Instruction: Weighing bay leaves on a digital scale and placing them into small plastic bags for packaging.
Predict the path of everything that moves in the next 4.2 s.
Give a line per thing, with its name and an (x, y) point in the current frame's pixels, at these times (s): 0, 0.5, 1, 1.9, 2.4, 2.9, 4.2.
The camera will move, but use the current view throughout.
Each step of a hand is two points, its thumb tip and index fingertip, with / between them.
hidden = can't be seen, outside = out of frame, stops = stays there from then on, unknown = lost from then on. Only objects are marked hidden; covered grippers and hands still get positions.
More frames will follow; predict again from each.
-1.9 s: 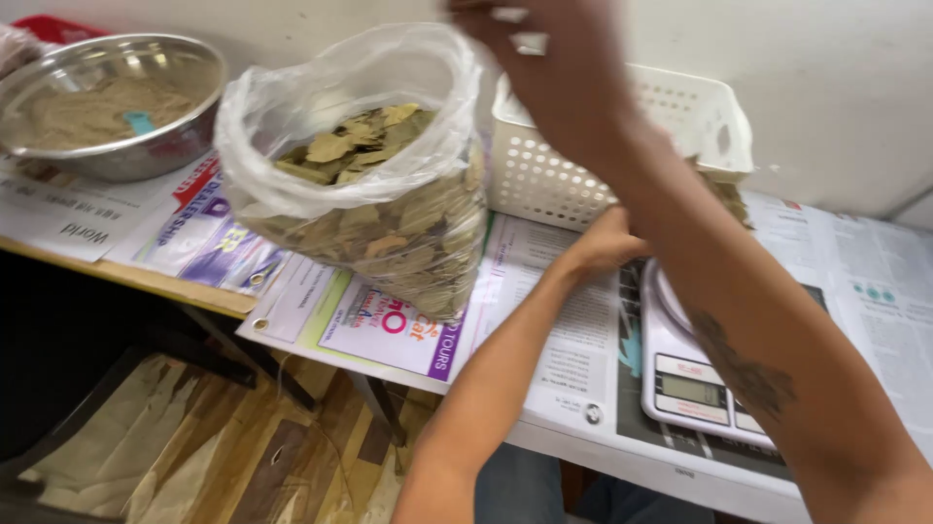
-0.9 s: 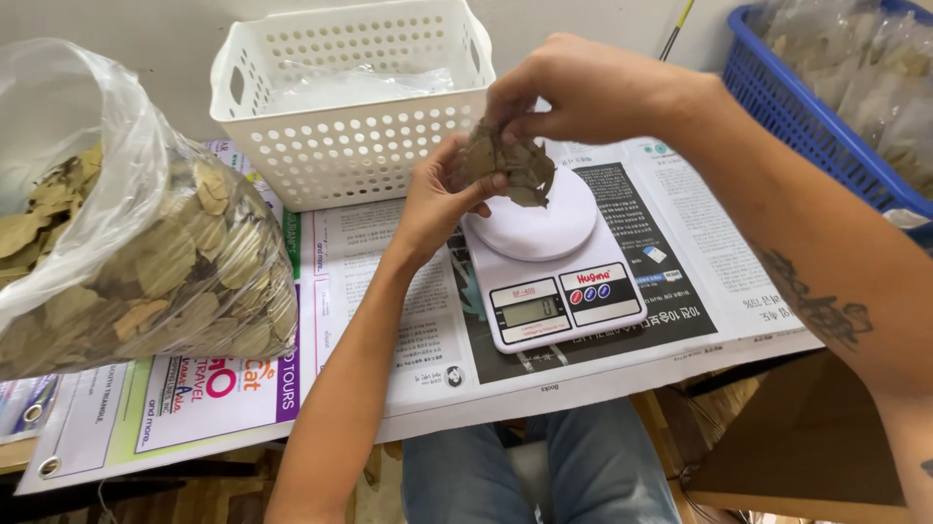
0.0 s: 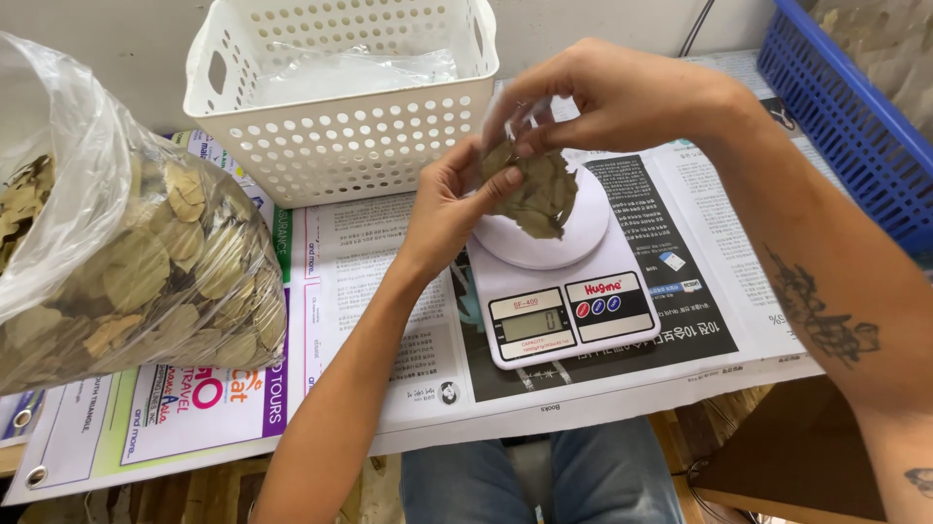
small clear bag of bay leaves: (531, 183) (533, 182) (538, 207) (534, 205) (534, 205) (541, 202) (526, 194)
left hand: (515, 174)/(515, 150) (498, 159)/(501, 172) (495, 168)/(487, 170) (437, 144)/(459, 163) (462, 154)/(467, 176) (523, 201)/(483, 125) (558, 233)/(534, 145)
right hand: (525, 143)/(493, 139) (526, 135)/(526, 84) (548, 167)/(551, 124) (634, 95)/(622, 104) (603, 79)/(596, 104) (578, 89)/(568, 110) (551, 166)/(554, 155)

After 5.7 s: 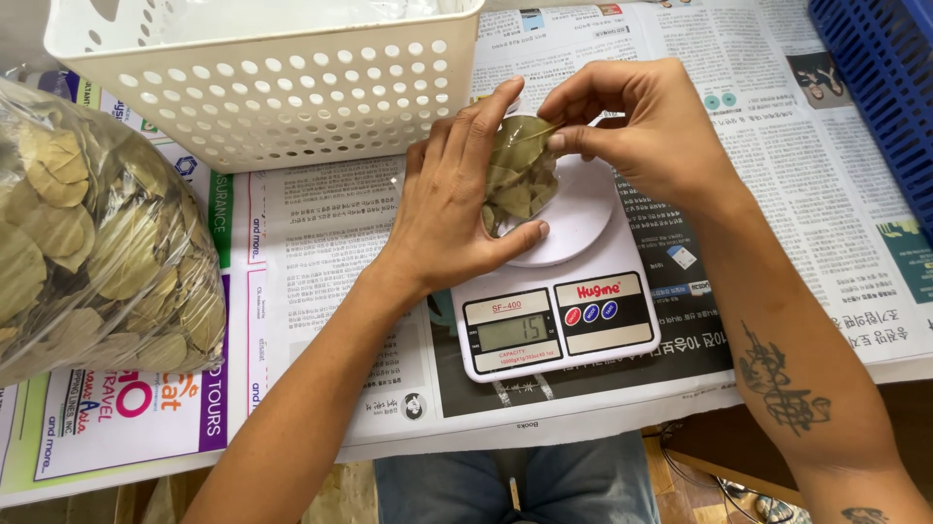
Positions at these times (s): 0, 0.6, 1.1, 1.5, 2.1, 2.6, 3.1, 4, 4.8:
small clear bag of bay leaves: (518, 175) (519, 169) (488, 143) (526, 168) (536, 193) (522, 185) stops
pair of dried bay leaves: (525, 141) (549, 107) (608, 19) outside outside hidden hidden (322, 11) hidden
left hand: (546, 232)/(512, 89) (541, 222)/(505, 80) (508, 168)/(425, 29) (573, 183)/(515, 28) (563, 213)/(564, 138) (384, 97)/(395, 50) (379, 95)/(400, 56) (406, 95)/(409, 63) (446, 133)/(444, 116)
right hand: (540, 148)/(542, 115) (580, 108)/(575, 74) (651, 7)/outside outside outside (694, 0)/outside (689, 0)/outside (379, 40)/outside (349, 30)/(366, 52)

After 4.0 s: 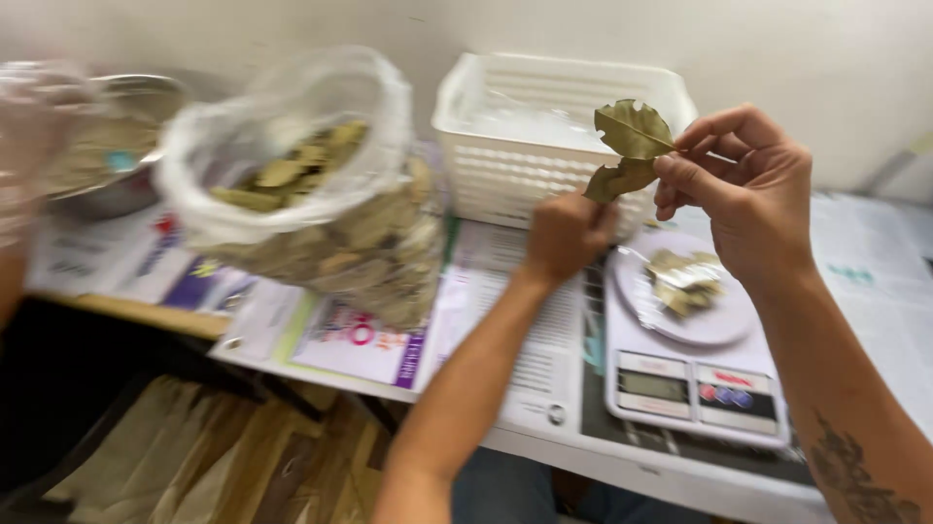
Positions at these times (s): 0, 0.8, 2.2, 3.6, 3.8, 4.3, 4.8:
small clear bag of bay leaves: (681, 282) (681, 282) outside hidden hidden hidden hidden
left hand: (612, 202)/(623, 185) (627, 234)/(633, 222) outside (773, 271)/(764, 273) (715, 266)/(704, 269) (643, 234)/(630, 244) (629, 210)/(613, 228)
right hand: (655, 166)/(683, 150) (634, 158)/(635, 170) outside outside outside (548, 162)/(565, 104) (585, 98)/(593, 86)

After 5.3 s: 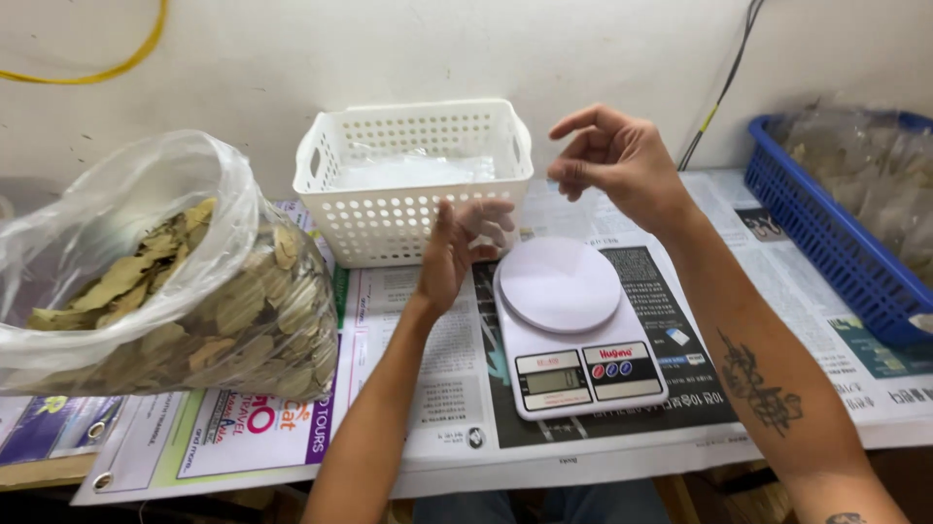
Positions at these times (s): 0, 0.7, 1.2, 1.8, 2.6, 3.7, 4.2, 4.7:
small clear plastic bag: (535, 208) (533, 217) (536, 233) (531, 257) (525, 250) (522, 249) (535, 260) (546, 265)
left hand: (442, 198)/(511, 202) (503, 223)/(500, 221) (541, 252)/(483, 188) (542, 292)/(521, 194) (527, 243)/(508, 207) (539, 257)/(518, 202) (525, 288)/(534, 196) (523, 296)/(542, 200)
right hand: (549, 172)/(551, 133) (553, 228)/(566, 198) (559, 223)/(579, 193) (538, 242)/(555, 236) (539, 238)/(552, 225) (532, 244)/(530, 254) (544, 235)/(521, 264) (534, 272)/(527, 237)

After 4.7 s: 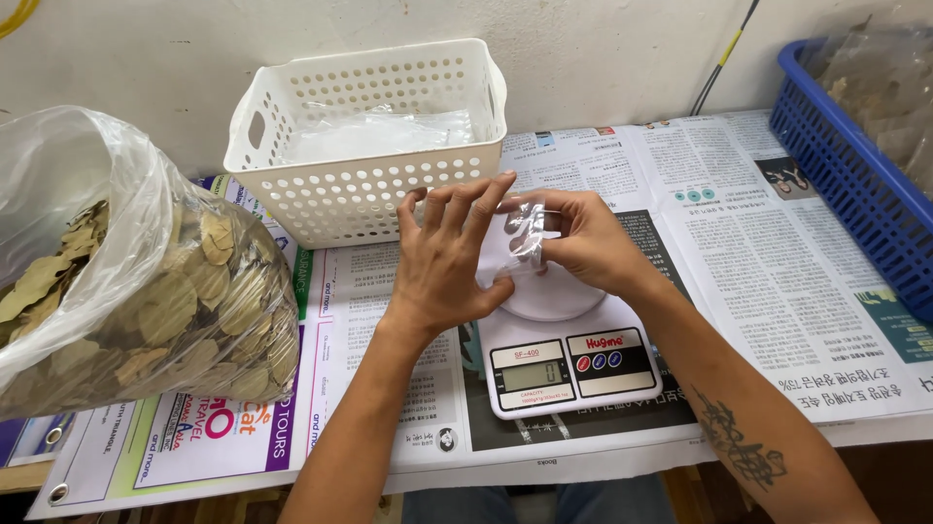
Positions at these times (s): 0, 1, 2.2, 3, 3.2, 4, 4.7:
small clear plastic bag: (522, 242) (378, 274) (295, 379) (293, 383) (299, 377) (303, 370) (292, 375)
handful of dried bay leaves: hidden hidden hidden hidden hidden (81, 240) (23, 120)
left hand: (498, 277)/(510, 167) (410, 312)/(358, 220) (339, 409)/(295, 312) (325, 415)/(298, 316) (339, 410)/(293, 316) (341, 402)/(300, 312) (323, 401)/(296, 306)
right hand: (510, 250)/(501, 208) (499, 175)/(490, 182) (110, 269)/(62, 233) (118, 239)/(67, 190) (131, 269)/(79, 205) (90, 261)/(76, 219) (33, 138)/(24, 107)

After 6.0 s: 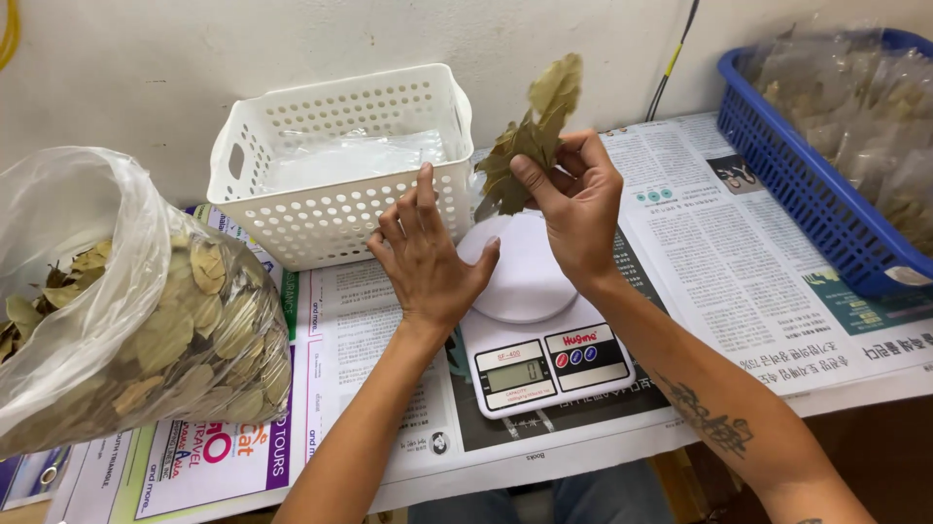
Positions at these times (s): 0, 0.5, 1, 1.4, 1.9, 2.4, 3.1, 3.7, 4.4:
small clear plastic bag: (469, 230) (477, 252) (493, 255) (479, 257) (470, 261) (456, 265) (463, 277) (420, 273) (442, 274)
handful of dried bay leaves: (528, 143) (504, 196) (501, 227) (489, 226) (470, 261) (456, 265) (461, 280) (421, 273) (441, 280)
left hand: (491, 245)/(425, 166) (487, 268)/(448, 179) (501, 290)/(472, 186) (510, 285)/(467, 183) (491, 292)/(472, 191) (479, 292)/(458, 198) (485, 300)/(462, 207) (448, 290)/(441, 200) (461, 292)/(441, 201)
right hand: (516, 155)/(538, 149) (491, 219)/(505, 194) (505, 231)/(500, 202) (496, 223)/(498, 224) (494, 235)/(483, 231) (473, 238)/(470, 236) (475, 267)/(469, 257) (478, 216)/(475, 213) (456, 281)/(455, 271)

